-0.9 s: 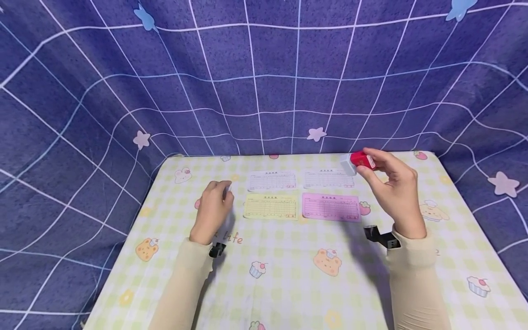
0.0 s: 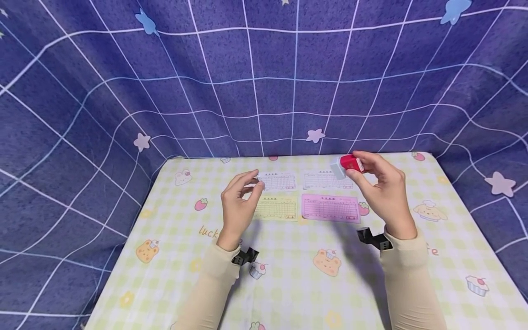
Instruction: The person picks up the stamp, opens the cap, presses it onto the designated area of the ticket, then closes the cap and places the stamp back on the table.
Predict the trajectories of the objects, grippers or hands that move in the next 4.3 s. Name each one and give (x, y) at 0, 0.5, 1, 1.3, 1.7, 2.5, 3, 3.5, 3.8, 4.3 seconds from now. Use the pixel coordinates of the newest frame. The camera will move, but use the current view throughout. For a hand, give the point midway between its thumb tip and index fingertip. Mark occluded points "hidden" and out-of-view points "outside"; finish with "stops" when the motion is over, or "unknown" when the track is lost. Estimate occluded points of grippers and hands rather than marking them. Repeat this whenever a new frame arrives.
red and pale gray stamp: (346, 165) (344, 167) (341, 170) (335, 172) (329, 176) (317, 182) (314, 184) (313, 184) stops
small translucent stamp cap: (259, 179) (269, 179) (276, 180) (280, 183) (285, 183) (290, 186) (295, 188) (294, 188) (294, 189) (297, 191)
left hand: (255, 176) (265, 178) (270, 181) (275, 183) (278, 186) (284, 188) (288, 190) (288, 190) (289, 190) (292, 192)
right hand: (345, 164) (343, 166) (339, 169) (334, 172) (327, 177) (315, 184) (314, 185) (313, 185) stops

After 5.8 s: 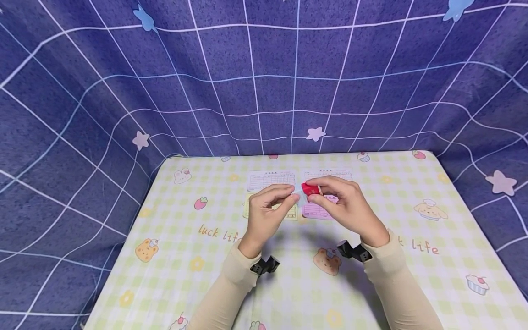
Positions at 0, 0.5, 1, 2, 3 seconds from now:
red and pale gray stamp: (308, 191) (308, 193) (308, 193) (364, 195) (375, 213)
small translucent stamp cap: (298, 192) (298, 193) (298, 193) (357, 200) hidden
left hand: (291, 194) (291, 194) (291, 194) (285, 188) (280, 192)
right hand: (302, 193) (301, 195) (301, 196) (356, 191) (363, 209)

